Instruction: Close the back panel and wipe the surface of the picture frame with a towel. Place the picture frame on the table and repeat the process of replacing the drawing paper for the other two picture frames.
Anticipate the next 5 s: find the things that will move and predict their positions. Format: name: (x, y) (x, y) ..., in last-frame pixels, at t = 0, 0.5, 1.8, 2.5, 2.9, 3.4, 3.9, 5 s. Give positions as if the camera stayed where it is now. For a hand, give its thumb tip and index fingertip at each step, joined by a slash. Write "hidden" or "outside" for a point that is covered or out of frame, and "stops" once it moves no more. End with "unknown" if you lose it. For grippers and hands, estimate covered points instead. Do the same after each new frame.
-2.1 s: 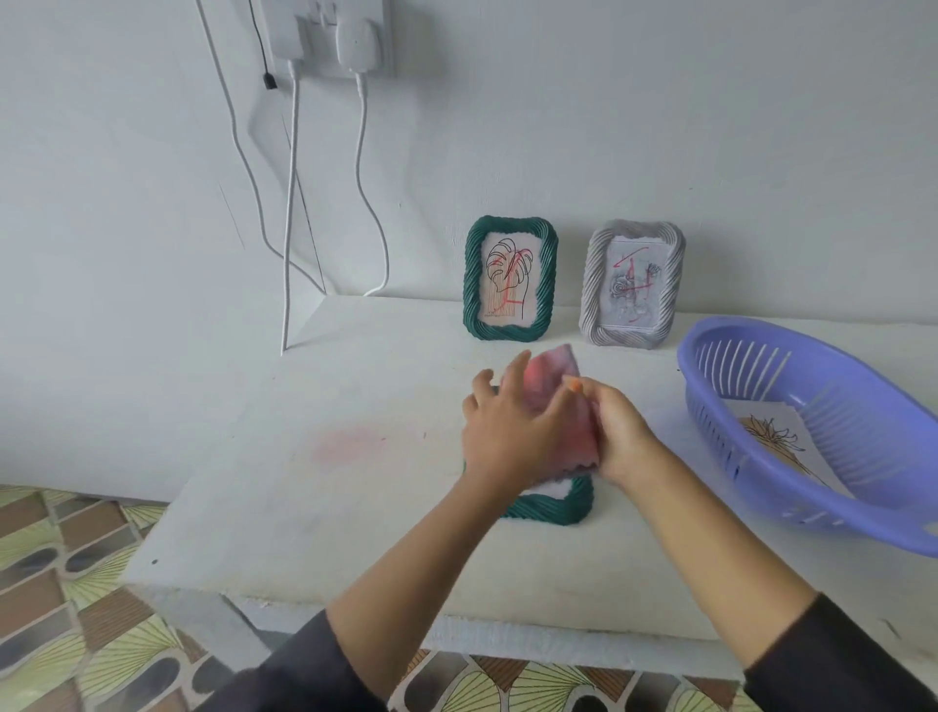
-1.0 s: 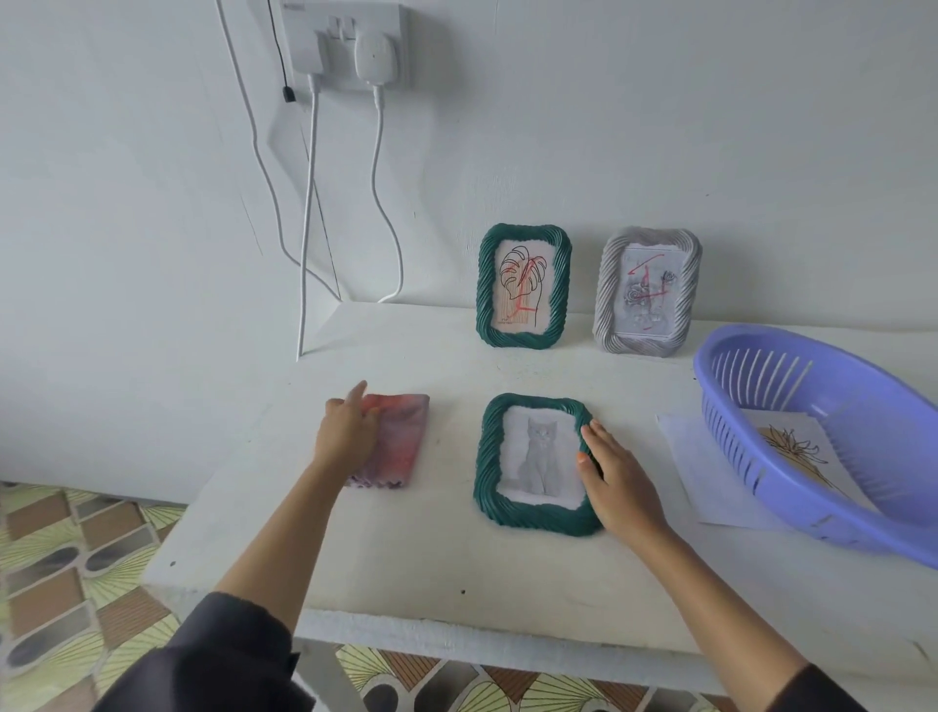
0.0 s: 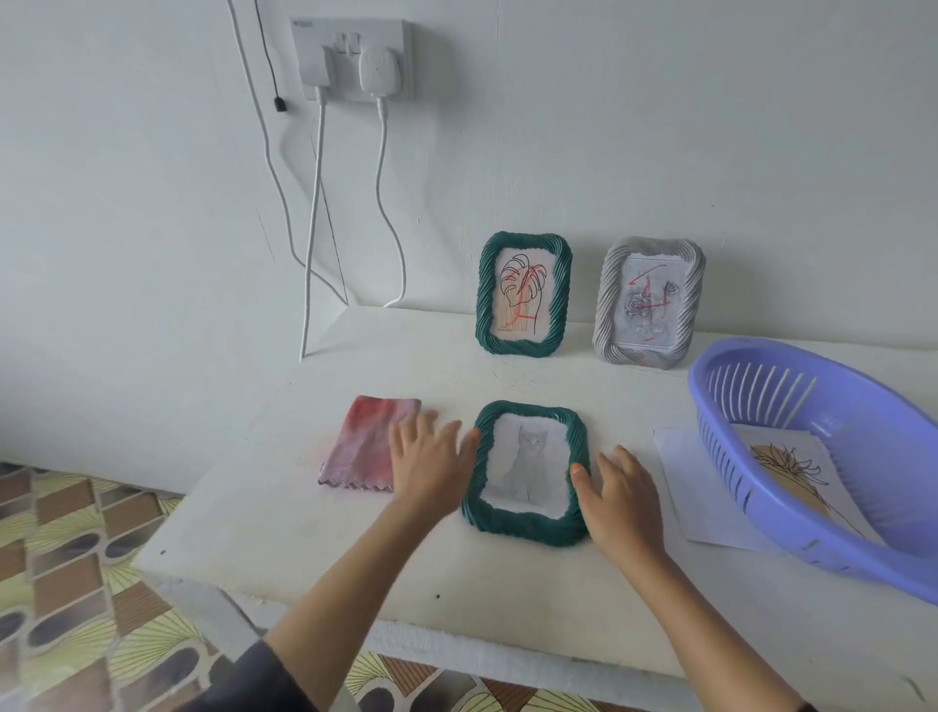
green frame with cat drawing: (528, 470) (525, 459) (413, 291) (411, 293) (412, 293) (409, 293) stops
green frame with red-marked glass: (523, 294) (523, 294) (523, 294) (523, 294) (523, 294) (523, 294) (523, 294) (548, 344)
leaf drawing paper: (523, 295) (523, 295) (523, 295) (523, 295) (523, 295) (523, 295) (523, 295) (547, 342)
left hand: (471, 426)/(456, 412) (470, 458)/(485, 449) (375, 304)/(370, 277) (373, 313)/(368, 285) (373, 314)/(369, 290) (370, 313)/(365, 295) (464, 296)/(480, 262) (495, 373)/(505, 341)
right hand: (579, 466)/(594, 472) (557, 450)/(566, 432) (432, 306)/(433, 289) (429, 321)/(434, 310) (425, 327)/(435, 316) (415, 338)/(431, 321) (542, 284)/(570, 251) (585, 358)/(610, 303)

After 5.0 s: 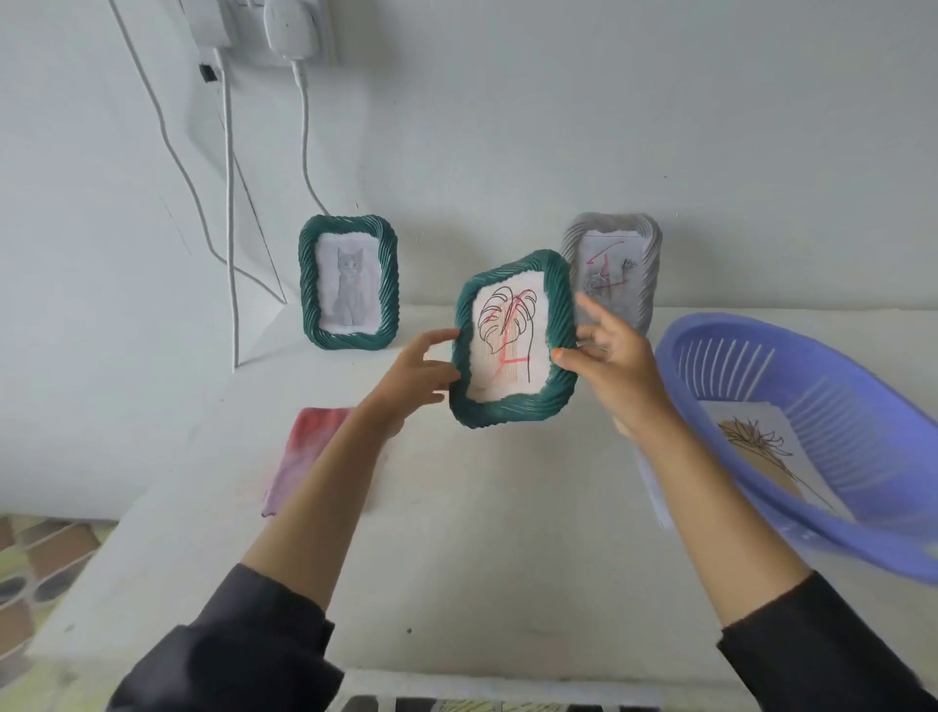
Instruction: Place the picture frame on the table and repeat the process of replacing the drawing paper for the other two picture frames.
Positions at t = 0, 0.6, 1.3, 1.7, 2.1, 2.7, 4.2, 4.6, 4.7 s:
green frame with red-marked glass: (511, 339) (535, 463) (515, 472) stops
brown cardboard back panel: hidden (540, 481) (514, 470) (515, 472) (516, 474) (518, 470) (518, 475) (520, 473) (521, 468)
left hand: (456, 376)/(464, 338) (489, 404)/(510, 380) (453, 410)/(455, 393) (473, 406)/(479, 404) (475, 404)/(475, 407) (464, 415)/(471, 410) (480, 536)/(484, 529) (469, 457)/(462, 441) (471, 455)/(468, 438)
right hand: (553, 353)/(574, 291) (488, 424)/(487, 413) (532, 459)/(524, 440) (554, 408)/(544, 407) (551, 410)/(548, 415) (558, 419)/(544, 408) (557, 557)/(563, 548) (561, 463)/(563, 436) (549, 462)/(558, 430)

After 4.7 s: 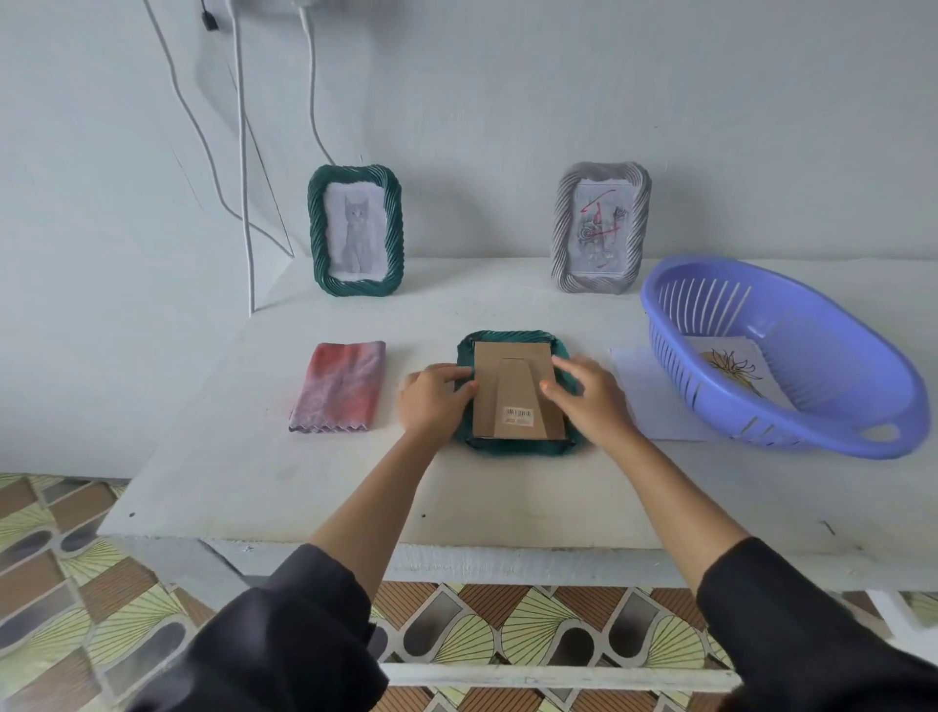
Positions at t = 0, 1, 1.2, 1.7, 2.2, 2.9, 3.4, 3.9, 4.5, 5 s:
brown cardboard back panel: (517, 389) (519, 380) (468, 346) (419, 382) (420, 366) (407, 385) stops
leaf drawing paper: hidden (529, 374) (529, 374) (529, 374) (529, 374) (511, 367) (527, 316) (675, 368) (679, 394) (667, 408)
purple plastic basket: (780, 355) (780, 355) (780, 355) (780, 355) (780, 355) (780, 355) (780, 352) (805, 346) (796, 351) (782, 358)
left hand: (473, 379)/(469, 366) (493, 371)/(485, 355) (433, 346)/(429, 324) (384, 371)/(386, 354) (440, 370)/(449, 382) (476, 385)/(471, 374) (468, 328)/(469, 322) (614, 366)/(610, 350) (650, 378)/(641, 373) (696, 310)/(672, 286)
right hand: (543, 382)/(551, 357) (563, 376)/(564, 356) (558, 379)/(562, 353) (554, 387)/(552, 363) (554, 387)/(552, 364) (555, 381)/(553, 361) (663, 354)/(676, 294) (707, 329)/(699, 290) (682, 353)/(676, 310) (755, 384)/(791, 382)

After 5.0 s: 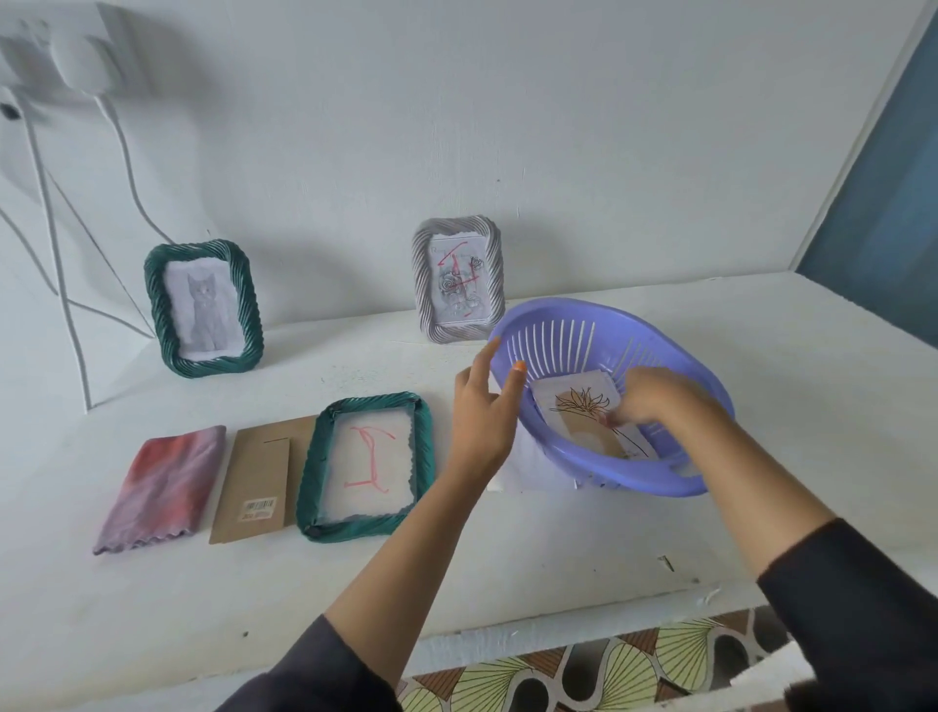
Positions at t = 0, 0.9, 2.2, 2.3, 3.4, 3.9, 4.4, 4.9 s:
brown cardboard back panel: (262, 479) (262, 479) (262, 479) (262, 479) (277, 467) (236, 440) (374, 449) (382, 452)
flower drawing paper with tan patch: (589, 417) (595, 394) (378, 464) (378, 464) (372, 510) stops
left hand: (520, 363)/(502, 338) (532, 365)/(520, 349) (331, 455)/(326, 435) (332, 455)/(329, 434) (285, 481)/(242, 448) (221, 433)/(187, 405) (361, 443)/(332, 420) (367, 441)/(339, 421)
right hand: (596, 424)/(630, 416) (635, 376)/(635, 380) (402, 456)/(406, 434) (401, 459)/(403, 437) (403, 459)/(405, 433) (401, 448)/(401, 421) (401, 444)/(399, 425) (407, 442)/(407, 422)

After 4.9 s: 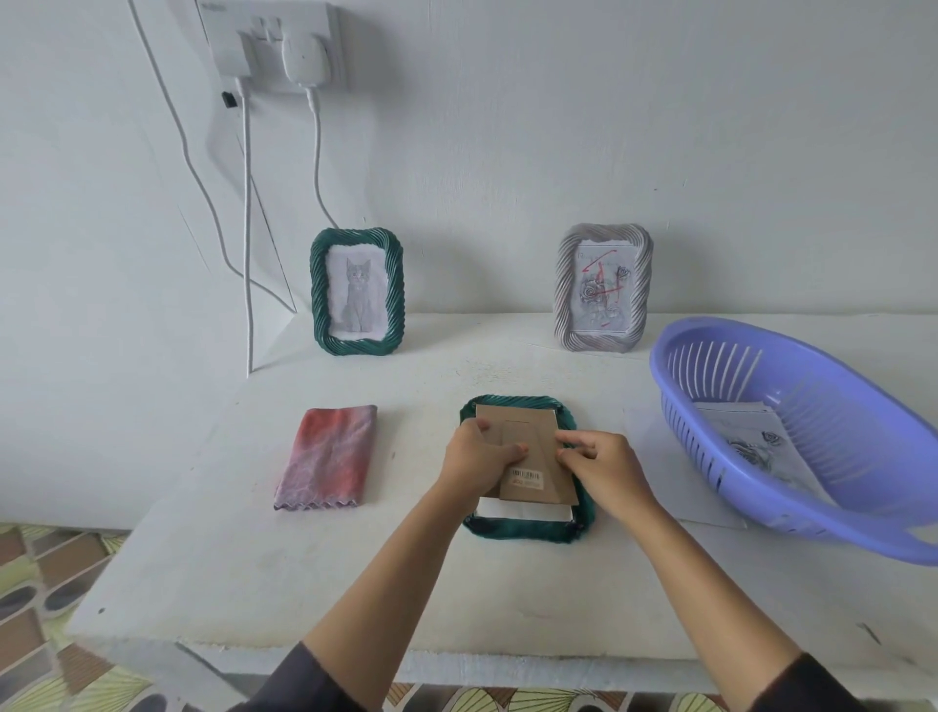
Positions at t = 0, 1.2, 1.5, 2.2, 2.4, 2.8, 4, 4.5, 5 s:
left hand: (523, 442)/(486, 417) (521, 447)/(488, 452) (520, 449)/(481, 448) (461, 454)/(461, 467) (479, 478)/(458, 482) (480, 496)/(463, 487) (482, 522)/(485, 509) (488, 510)/(486, 505) (480, 505)/(480, 505)
right hand: (560, 449)/(555, 428) (560, 448)/(554, 429) (564, 447)/(557, 443) (576, 440)/(570, 445) (577, 478)/(589, 496) (559, 493)/(569, 505) (558, 523)/(552, 508) (562, 508)/(567, 518) (563, 515)/(562, 522)

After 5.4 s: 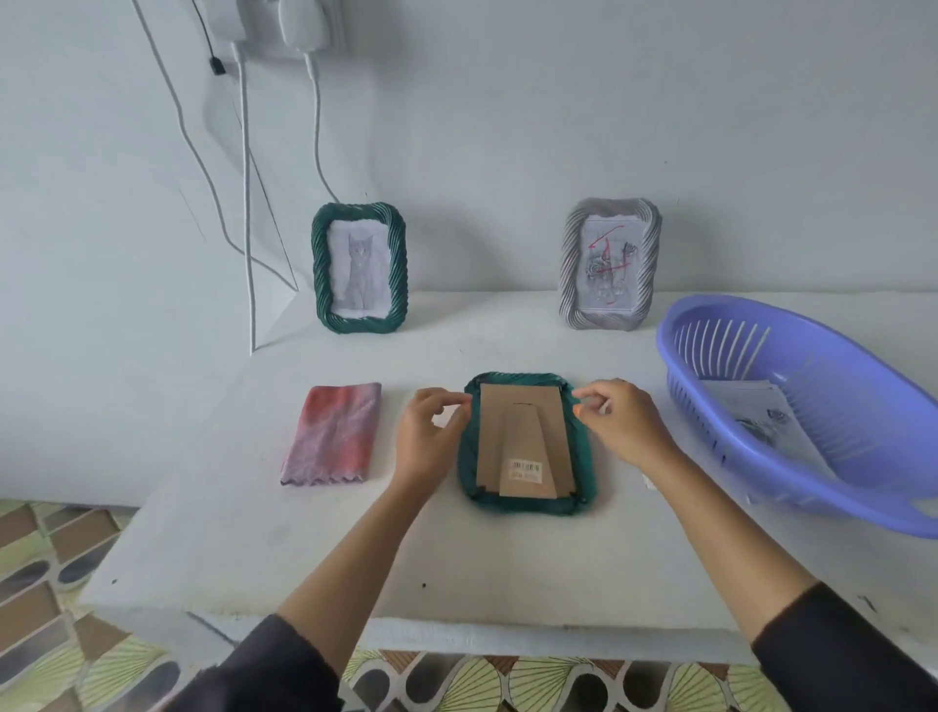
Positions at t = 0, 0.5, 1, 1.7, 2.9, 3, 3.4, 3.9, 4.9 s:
pink and purple towel: (333, 433) (333, 433) (333, 433) (333, 433) (333, 433) (333, 433) (333, 433) (333, 433) (441, 392)
green frame with red-marked glass: (525, 442) (526, 448) (526, 450) (525, 443) (486, 431) (485, 435) (498, 444) (498, 443) (489, 455)
flower drawing paper with tan patch: hidden hidden hidden hidden (486, 427) (485, 431) (498, 439) (498, 439) (485, 459)
left hand: (465, 404)/(477, 402) (486, 376)/(489, 367) (488, 380)/(491, 380) (467, 388)/(471, 376) (450, 389)/(451, 382) (443, 405)/(444, 395) (452, 413)/(452, 408) (452, 402)/(454, 403) (477, 341)/(439, 324)
right hand: (580, 406)/(571, 393) (554, 381)/(554, 375) (557, 383)/(552, 386) (583, 401)/(578, 382) (506, 381)/(496, 366) (525, 402)/(527, 377) (541, 423)/(551, 388) (542, 422)/(553, 388) (453, 373)/(457, 363)

